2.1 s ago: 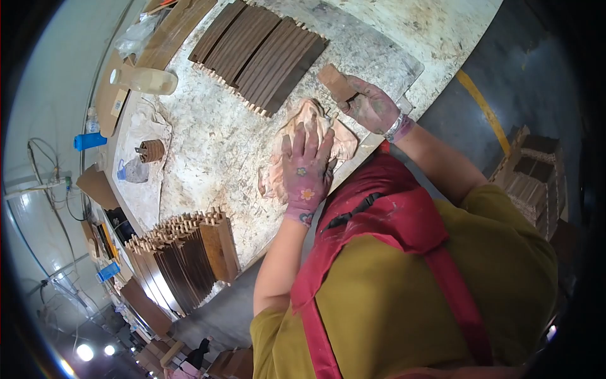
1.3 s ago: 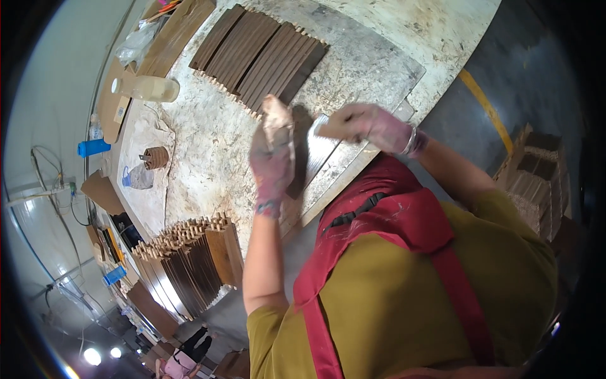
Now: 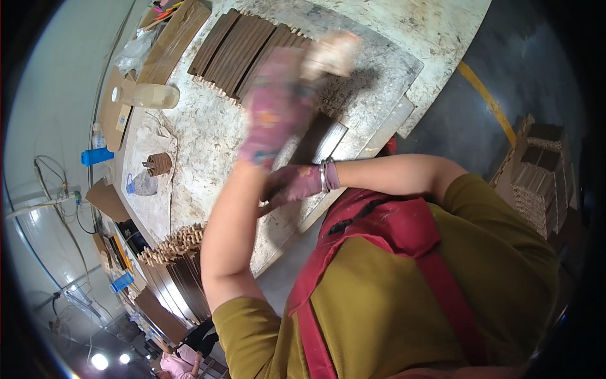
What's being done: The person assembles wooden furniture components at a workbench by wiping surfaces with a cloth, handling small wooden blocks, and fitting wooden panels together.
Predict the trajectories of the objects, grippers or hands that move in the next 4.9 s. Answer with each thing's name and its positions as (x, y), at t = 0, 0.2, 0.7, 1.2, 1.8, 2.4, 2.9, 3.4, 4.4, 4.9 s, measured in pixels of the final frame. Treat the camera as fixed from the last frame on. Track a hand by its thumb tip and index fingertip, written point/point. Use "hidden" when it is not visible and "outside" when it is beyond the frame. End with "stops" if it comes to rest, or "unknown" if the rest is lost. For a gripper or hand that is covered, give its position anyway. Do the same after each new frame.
stained pale cloth rag: (327, 57) (225, 94) (219, 135) stops
small brown sanding block: (287, 176) (281, 182) (319, 106) (320, 105) (309, 96) (374, 61) (374, 59) (329, 87) (303, 186) (366, 86)
dark wooden panel with dowels: (315, 147) (311, 157) (311, 155) (279, 176) (224, 253) (227, 263) stops
dark wooden panel with dowels: (294, 84) (294, 84) (294, 84) (294, 84) (294, 84) (301, 86) (304, 108) (319, 126) (320, 128) (317, 133)
left hand: (315, 75)/(305, 52) (224, 109)/(208, 88) (321, 180)/(298, 152) (300, 185)/(270, 168) (238, 263)/(222, 250) (289, 139)/(274, 122) (284, 147)/(278, 140) (318, 159)/(299, 133) (300, 147)/(296, 123) (300, 148)/(293, 125)
right hand: (267, 213)/(262, 203) (286, 178)/(279, 176) (335, 108)/(322, 100) (339, 96)/(319, 98) (328, 91)/(307, 96) (392, 64)/(373, 56) (392, 58)/(375, 54) (335, 93)/(329, 82) (310, 192)/(307, 188) (382, 93)/(366, 85)

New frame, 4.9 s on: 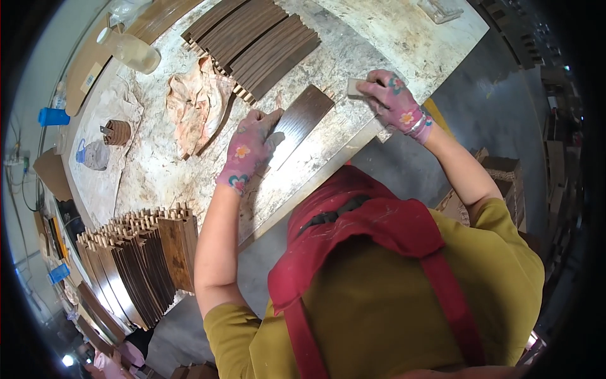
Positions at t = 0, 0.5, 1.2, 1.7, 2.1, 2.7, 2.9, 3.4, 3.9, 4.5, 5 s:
stained pale cloth rag: (198, 104) (198, 104) (201, 101) (240, 126) (264, 130) (327, 99) (324, 82) (311, 71) (314, 85) (203, 114) (201, 122)
small brown sanding block: (358, 88) (274, 169) (295, 86) (300, 83) (299, 82) hidden hidden hidden hidden (289, 70) (328, 64)
dark wooden panel with dowels: (297, 125) (303, 117) (290, 135) (289, 131) (301, 118) (303, 124) (304, 126) (295, 127) (294, 128) (295, 127) (313, 117)
left hand: (281, 135)/(278, 111) (348, 154)/(340, 135) (216, 127)/(201, 114) (264, 154)/(251, 129) (277, 172)/(273, 141) (321, 123)/(323, 97) (315, 96)/(313, 80) (313, 93)/(301, 74) (305, 108)/(300, 80) (195, 123)/(176, 107) (324, 119)/(322, 91)
right hand: (370, 98)/(359, 86) (297, 161)/(278, 169) (309, 88)/(299, 81) (313, 85)/(303, 79) (313, 84)/(303, 78) (245, 192)/(229, 184) (241, 185)/(222, 169) (235, 174)/(216, 164) (238, 178)/(221, 162) (301, 77)/(289, 79) (345, 68)/(331, 61)

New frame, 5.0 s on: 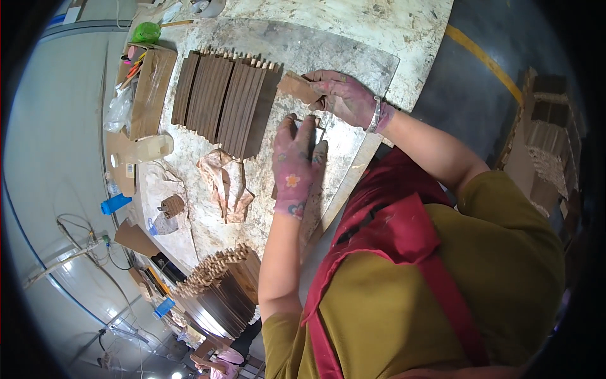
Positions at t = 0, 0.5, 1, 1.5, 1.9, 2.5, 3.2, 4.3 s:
stained pale cloth rag: (225, 182) (225, 182) (225, 182) (225, 182) (225, 182) (225, 182) (225, 182) (246, 179)
small brown sanding block: (298, 88) (302, 91) (333, 102) (296, 144) (291, 209) (277, 173) (309, 112) (281, 139)
dark wooden panel with dowels: (308, 152) (299, 148) (290, 149) (298, 169) (304, 153) (299, 163) (303, 157) (296, 176)
left hand: (323, 143)/(309, 118) (299, 169)/(274, 143) (296, 167)/(269, 147) (341, 182)/(326, 165) (354, 182)/(342, 167) (352, 179)/(335, 162) (322, 175)/(313, 155) (243, 191)/(233, 186)
right hand: (317, 85)/(302, 79) (318, 83)/(303, 81) (344, 99)/(330, 89) (311, 151)/(298, 136) (300, 205)/(291, 202) (288, 175)/(276, 173) (317, 119)/(309, 104) (287, 142)/(282, 139)

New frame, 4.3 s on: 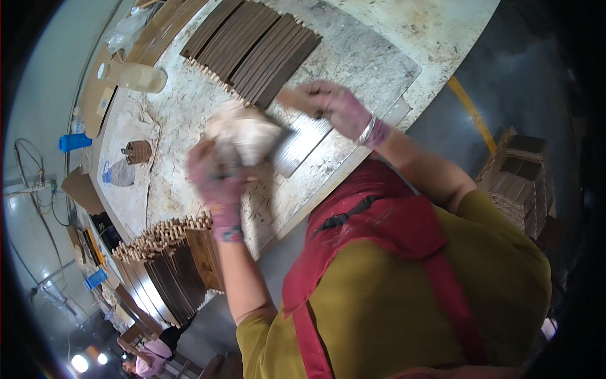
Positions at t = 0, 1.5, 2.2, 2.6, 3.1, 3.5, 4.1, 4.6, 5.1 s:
stained pale cloth rag: (241, 135) (243, 178) (342, 84) (331, 92) (330, 83) (322, 93) (315, 91) (178, 99) (214, 142)
small brown sanding block: (296, 100) (295, 103) (271, 205) (262, 204) (265, 195) (260, 193) (264, 188) (280, 128) (297, 105)
dark wooden panel with dowels: (301, 142) (299, 143) hidden hidden (315, 133) (316, 131) (317, 129) (300, 140) (297, 148)
left hand: (234, 147)/(224, 139) (243, 185)/(243, 168) (337, 102)/(342, 88) (325, 116)/(327, 87) (331, 99)/(316, 76) (318, 125)/(316, 89) (328, 91)/(315, 75) (193, 87)/(183, 82) (231, 148)/(203, 138)
right hand: (304, 105)/(295, 102) (307, 109)/(295, 107) (286, 199)/(273, 194) (278, 198)/(272, 195) (272, 188)/(264, 189) (275, 190)/(264, 186) (276, 179)/(267, 179) (300, 131)/(286, 129) (315, 97)/(299, 95)

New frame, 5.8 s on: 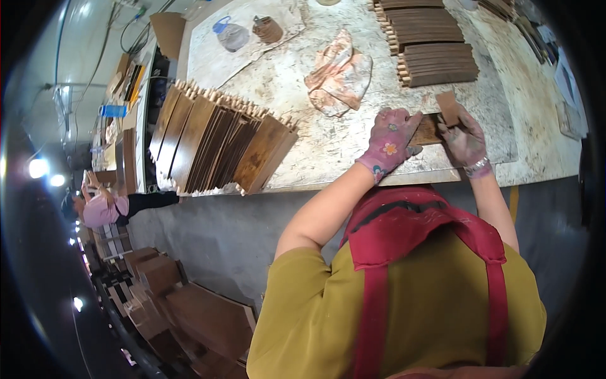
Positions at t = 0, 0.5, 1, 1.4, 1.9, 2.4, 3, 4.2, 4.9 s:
small brown sanding block: (449, 108) (457, 115) (454, 106) (466, 135) (488, 134) (465, 106) (469, 133) (393, 89) (444, 99)
dark wooden panel with dowels: (417, 131) (391, 125) (272, 150) stops
dark wooden panel with dowels: (443, 79) (443, 79) (443, 79) (443, 79) (449, 90) (433, 114) (430, 115) (404, 120) (419, 117)
left hand: (418, 149)/(415, 118) (392, 144)/(388, 115) (277, 158)/(267, 138) (411, 118)/(418, 95) (419, 103)/(426, 85) (419, 133)/(427, 102) (418, 132)/(427, 104) (442, 159)/(447, 135) (394, 134)/(398, 120)
right hand: (464, 116)/(452, 101) (475, 118)/(460, 106) (471, 115)/(453, 103) (481, 144)/(462, 125) (498, 144)/(488, 125) (473, 112)/(469, 106) (475, 138)/(475, 129) (409, 98)/(400, 85) (451, 107)/(449, 97)

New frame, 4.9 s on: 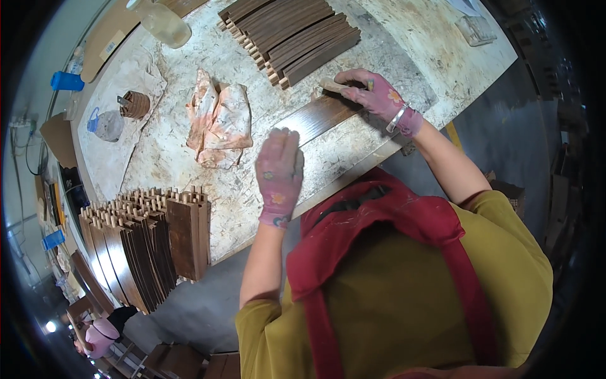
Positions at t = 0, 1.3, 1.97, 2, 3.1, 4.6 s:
stained pale cloth rag: (219, 121) (211, 106) (296, 99) (286, 99) (237, 129) (237, 129)
small brown sanding block: (335, 87) (374, 80) (334, 77) (333, 77) (328, 114) (343, 102)
dark wooden panel with dowels: (317, 117) (321, 116) (323, 112) (322, 112) (313, 146) (316, 149)
left hand: (299, 151)/(296, 135) (227, 128)/(208, 110) (294, 124)/(304, 99) (289, 127)/(298, 103) (294, 151)/(289, 143) (310, 122)/(316, 123)
right hand: (346, 93)/(340, 80) (383, 87)/(375, 74) (347, 79)/(337, 72) (346, 79)/(337, 72) (346, 108)/(329, 104) (360, 100)/(340, 92)

